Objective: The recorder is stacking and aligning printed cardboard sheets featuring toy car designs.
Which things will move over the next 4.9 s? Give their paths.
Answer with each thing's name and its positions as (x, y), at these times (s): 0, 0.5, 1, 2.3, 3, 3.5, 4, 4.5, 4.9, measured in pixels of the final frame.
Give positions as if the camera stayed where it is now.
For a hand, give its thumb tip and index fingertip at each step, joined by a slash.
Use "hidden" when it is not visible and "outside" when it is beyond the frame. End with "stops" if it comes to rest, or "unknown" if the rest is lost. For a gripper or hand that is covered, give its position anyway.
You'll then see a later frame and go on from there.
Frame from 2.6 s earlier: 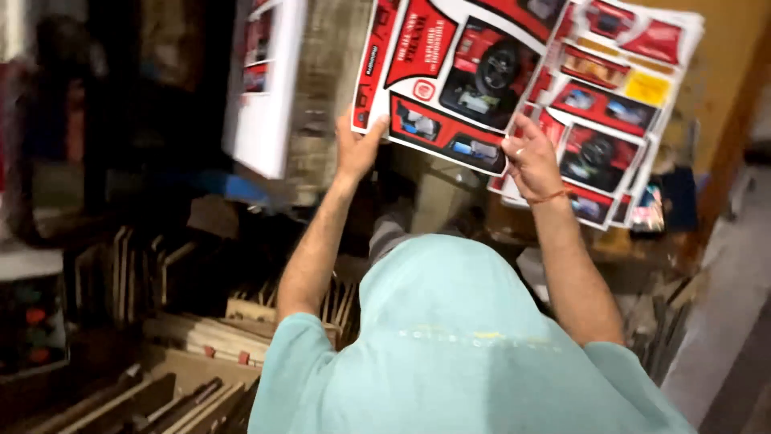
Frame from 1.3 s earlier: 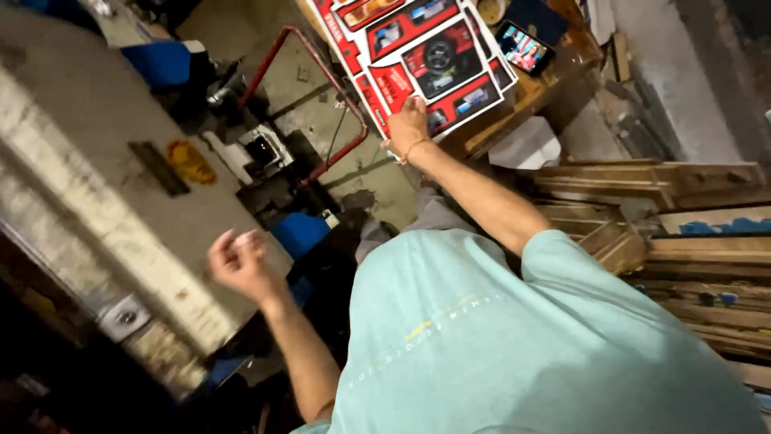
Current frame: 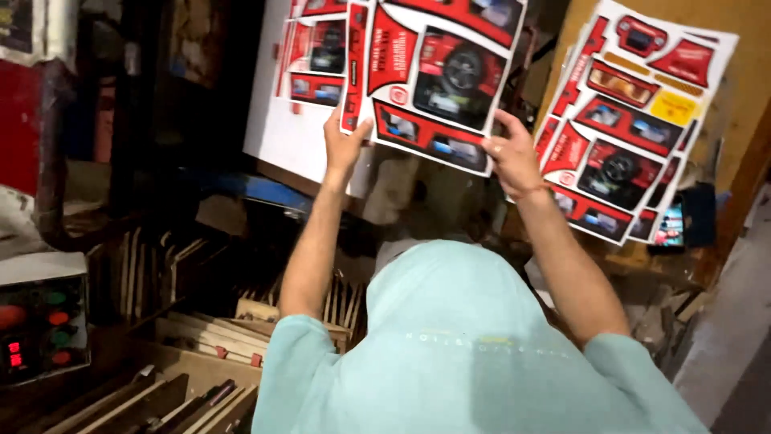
red toy car printed sheet: (440, 63) (400, 33) outside hidden hidden hidden hidden hidden hidden
red toy car printed sheet: (629, 123) (629, 123) (645, 142) (520, 89) (382, 33) outside stops
red toy car printed sheet: hidden hidden hidden (640, 126) (640, 126) (660, 146) (647, 139) (608, 110) (415, 50)
left hand: (372, 117)/(366, 104) (354, 92)/(340, 91) (328, 119)/(316, 109) (450, 128)/(449, 107) (347, 99)/(334, 98) (319, 107)/(311, 100) (546, 230)/(549, 218) (563, 156)/(561, 144) (349, 100)/(343, 88)
right hand: (483, 144)/(490, 114) (453, 107)/(456, 88) (527, 179)/(565, 176) (545, 178)/(544, 149) (444, 105)/(445, 91) (547, 188)/(577, 189) (544, 188)/(551, 191) (598, 191)/(594, 174) (470, 125)/(475, 96)

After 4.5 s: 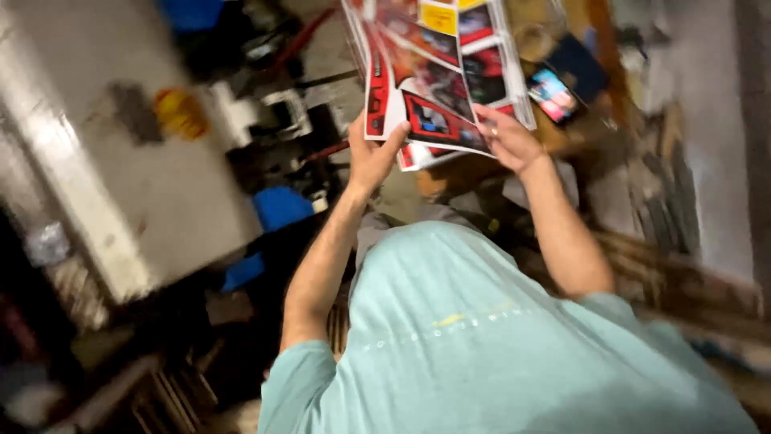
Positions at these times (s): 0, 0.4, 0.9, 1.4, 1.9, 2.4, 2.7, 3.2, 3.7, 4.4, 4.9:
red toy car printed sheet: (419, 63) (219, 112) (188, 103) (103, 102) (103, 102) (103, 102) (103, 102) (103, 102) hidden hidden hidden
red toy car printed sheet: (484, 63) (484, 63) (484, 63) (468, 65) (458, 83) (433, 82) (432, 85) (461, 87) (457, 84) (443, 70) (428, 102)
left hand: (406, 124)/(400, 114) (206, 178)/(197, 170) (207, 166)/(200, 172) (154, 230)/(139, 227) (422, 192)/(419, 176) (404, 177)/(409, 178) (410, 172)/(412, 175) (441, 169)/(440, 175) (415, 149)/(429, 163) (372, 167)/(372, 162) (398, 174)/(391, 165)
right hand: (478, 125)/(470, 109) (323, 138)/(316, 109) (290, 123)/(279, 107) (392, 134)/(412, 123) (424, 164)/(433, 164) (436, 191)/(443, 155) (441, 188)/(441, 156) (462, 179)/(459, 162) (462, 163)/(463, 147) (444, 148)/(451, 146) (472, 183)/(479, 159)

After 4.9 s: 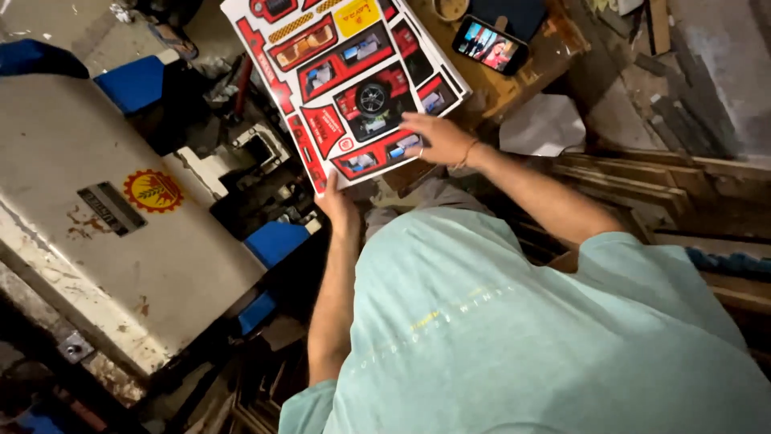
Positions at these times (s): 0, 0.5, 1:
red toy car printed sheet: (343, 82) (212, 178) (172, 173)
left hand: (336, 170)/(328, 163) (217, 238)/(211, 233) (193, 234)/(192, 240)
right hand: (407, 148)/(405, 121) (300, 176)/(282, 146) (230, 155)/(219, 146)

